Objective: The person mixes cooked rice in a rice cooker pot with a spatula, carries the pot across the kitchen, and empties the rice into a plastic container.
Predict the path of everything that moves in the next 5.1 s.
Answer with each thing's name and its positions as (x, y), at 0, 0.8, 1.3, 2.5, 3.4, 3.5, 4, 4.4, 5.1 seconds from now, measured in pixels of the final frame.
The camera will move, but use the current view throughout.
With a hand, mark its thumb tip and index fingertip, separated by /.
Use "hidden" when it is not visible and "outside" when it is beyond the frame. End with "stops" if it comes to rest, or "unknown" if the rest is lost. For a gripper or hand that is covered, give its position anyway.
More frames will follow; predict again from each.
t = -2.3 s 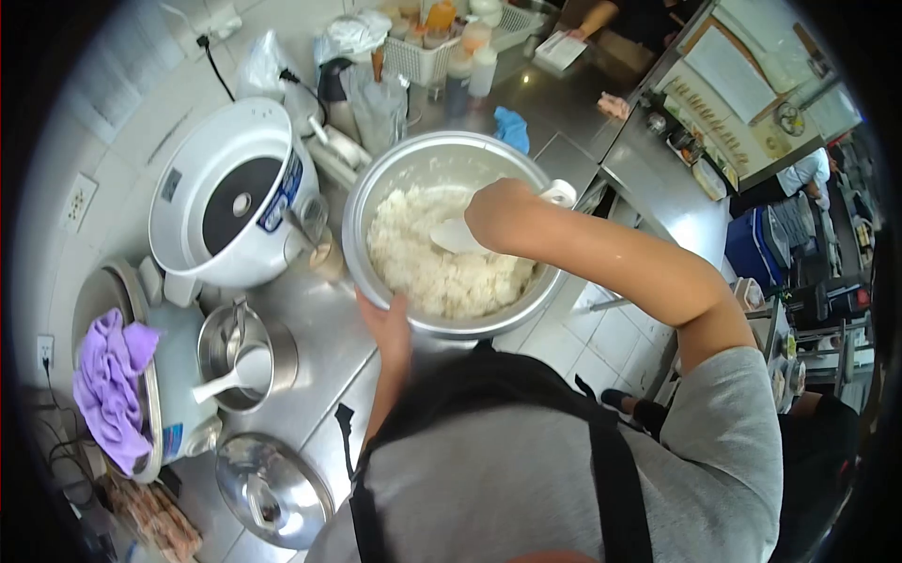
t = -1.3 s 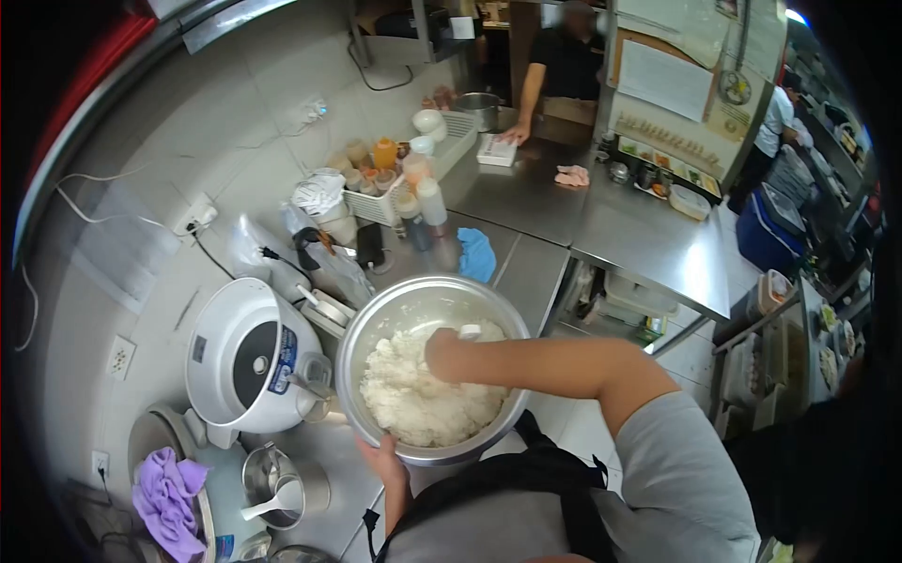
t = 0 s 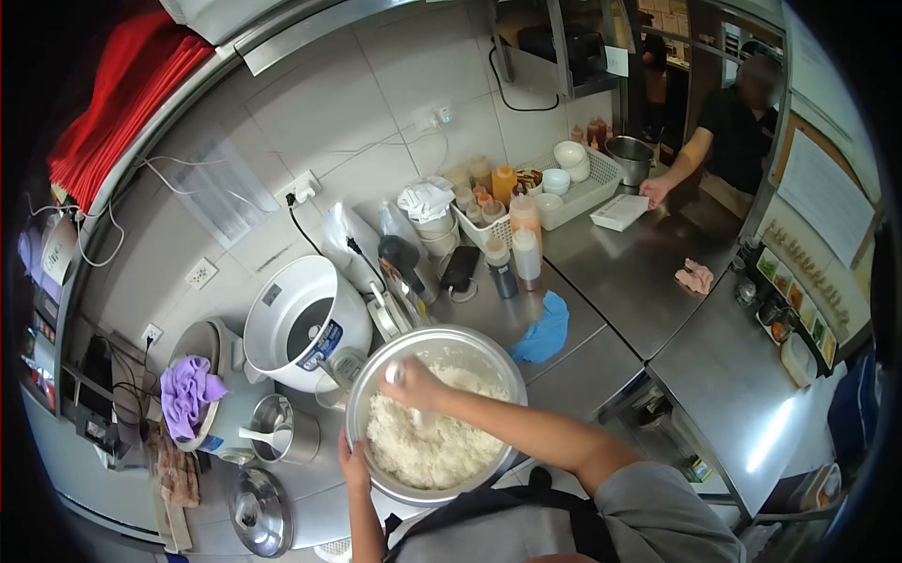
metal rice cooker pot: (435, 414) (440, 414) (442, 410) (421, 411) (701, 530) (740, 521) hidden hidden hidden
white rice spatula: (406, 396) (439, 410) (478, 337) (274, 413) hidden hidden hidden hidden hidden
left hand: (364, 440)/(350, 422) (374, 458)/(345, 443) (379, 432)/(351, 412) (368, 409)/(380, 401) (629, 537)/(639, 496) (679, 534)/(688, 492) unknown
right hand: (381, 383)/(389, 385) (410, 416)/(408, 410) (438, 333)/(446, 347) (471, 408)/(470, 408) outside outside/(750, 553) unknown

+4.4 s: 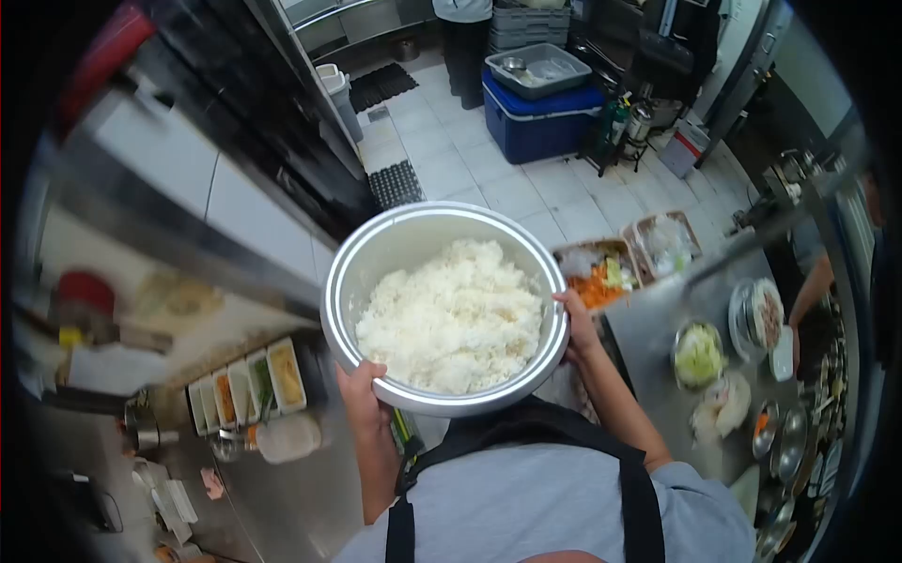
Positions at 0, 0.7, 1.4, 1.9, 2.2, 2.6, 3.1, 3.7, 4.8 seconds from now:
metal rice cooker pot: (445, 307) (520, 88) (530, 19) (534, 23) (539, 21) (543, 18) (542, 27) stops
clear plastic container: (551, 68) (551, 68) (551, 68) (565, 66) (559, 38) (555, 45) (554, 63) hidden hidden
left hand: (377, 368)/(358, 331) (488, 74)/(485, 69) (510, 16)/(509, 13) (520, 18)/(520, 18) (526, 20)/(535, 18) (532, 21)/(547, 19) (529, 26)/(542, 26) (532, 30)/(544, 29) (546, 31)/(554, 30)
right hand: (555, 297)/(537, 296) (574, 126)/(571, 128) (559, 69)/(556, 72) (566, 68)/(567, 71) (555, 40)/(557, 40) (546, 35)/(547, 37) (545, 60)/(547, 58) (527, 38)/(526, 36) (556, 61)/(557, 63)

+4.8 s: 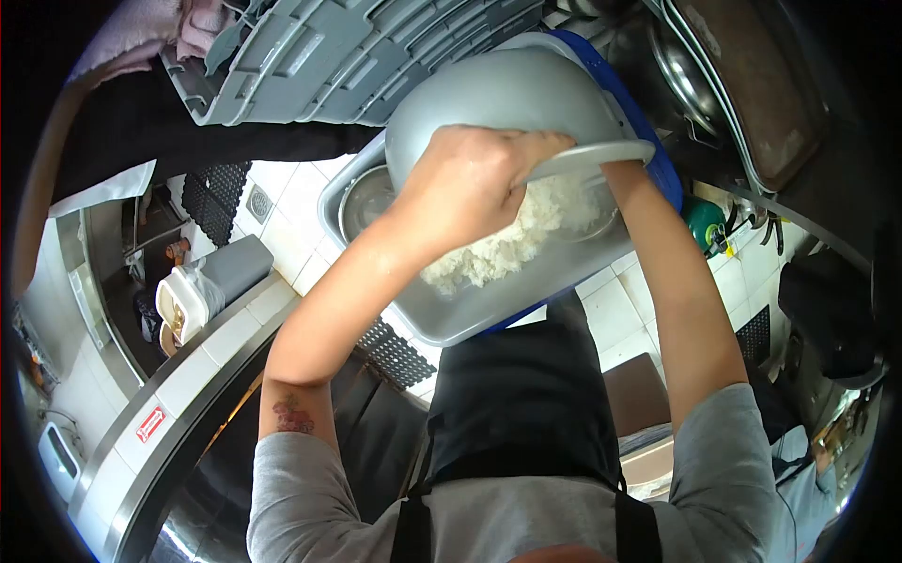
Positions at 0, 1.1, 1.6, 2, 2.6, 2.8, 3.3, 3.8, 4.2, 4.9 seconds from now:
metal rice cooker pot: (507, 127) (516, 155) (521, 124) (437, 74) (400, 161) (402, 169) (365, 167) (366, 146) (376, 146) (356, 186)
clear plastic container: hidden hidden (505, 222) (543, 221) (462, 179) (446, 135) (444, 178) (407, 180) (376, 198) (432, 61)
left hand: (515, 170)/(563, 143) (538, 245)/(570, 228) (487, 195)/(556, 173) (334, 132)/(341, 61) (298, 226)/(284, 170) (303, 238)/(292, 188) (296, 221)/(287, 180) (314, 216)/(302, 170) (334, 215)/(324, 167) (280, 286)/(251, 224)
right hand: (554, 118)/(554, 104) (545, 180)/(547, 154) (464, 220)/(461, 180) (489, 217)/(487, 161) (440, 187)/(431, 165) (399, 152)/(388, 136) (427, 175)/(427, 168) (398, 167)/(394, 163) (346, 176)/(342, 172) (378, 78)/(382, 45)

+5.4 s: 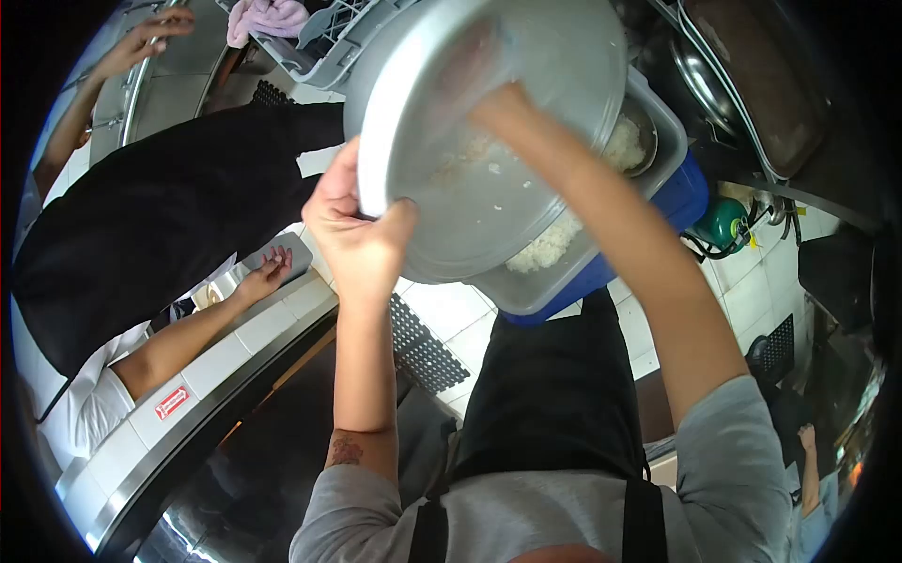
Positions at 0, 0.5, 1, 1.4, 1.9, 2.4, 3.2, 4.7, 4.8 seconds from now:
metal rice cooker pot: (486, 127) (507, 115) (515, 107) (489, 105) (402, 220) (408, 274) (398, 271) (399, 275) (386, 282)
clear plastic container: (472, 70) (476, 201) (554, 105) (476, 209) (513, 184) (489, 245) (446, 267) (478, 290) (481, 252)
left hand: (400, 200)/(386, 134) (457, 199)/(456, 131) (432, 201)/(435, 136) (388, 184)/(368, 127) (346, 327)/(320, 294) (370, 351)/(349, 323) (364, 335)/(347, 311) stops
right hand: (445, 81)/(440, 51) (435, 189)/(428, 183) (515, 112)/(521, 95) (446, 227)/(445, 192) (497, 206)/(496, 187) (461, 263)/(475, 243) (437, 252)/(438, 238) (470, 275)/(467, 263) (473, 244)/(478, 233)

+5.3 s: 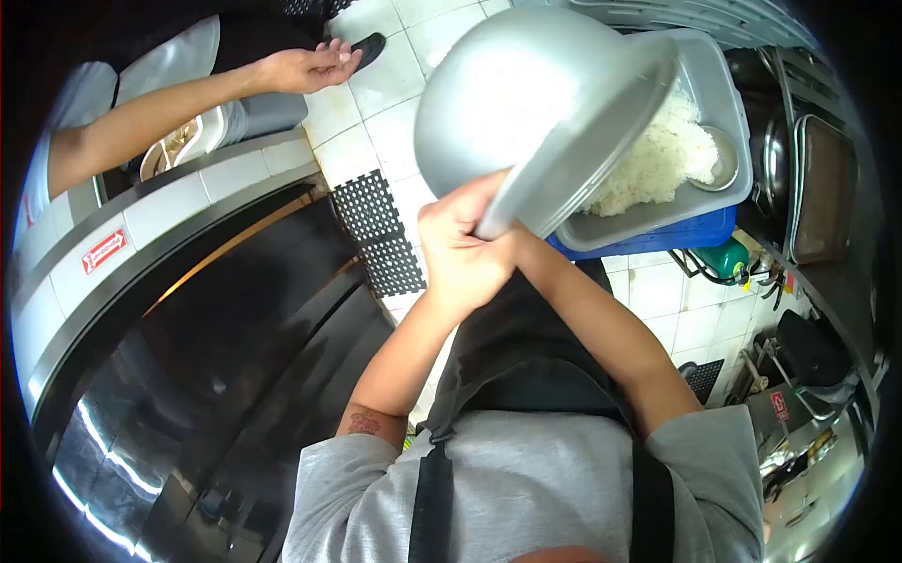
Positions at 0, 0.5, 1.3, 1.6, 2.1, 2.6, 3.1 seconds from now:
metal rice cooker pot: (538, 120) (401, 68) (351, 27) (353, 11) outside hidden hidden
clear plastic container: (648, 171) (727, 169) (554, 33) (395, 67) (553, 7) (678, 142) (684, 114)
left hand: (503, 227)/(511, 176) (299, 189)/(263, 128) (274, 93)/(247, 50) (281, 63)/(255, 19) (151, 47)/(138, 40) (302, 98)/(285, 86) (491, 372)/(481, 353)
right hand: (460, 183)/(446, 168) (708, 139)/(699, 123) (511, 45)/(493, 10) (363, 70)/(368, 57) (502, 21)/outside (647, 126)/(652, 112) (662, 129)/(668, 101)

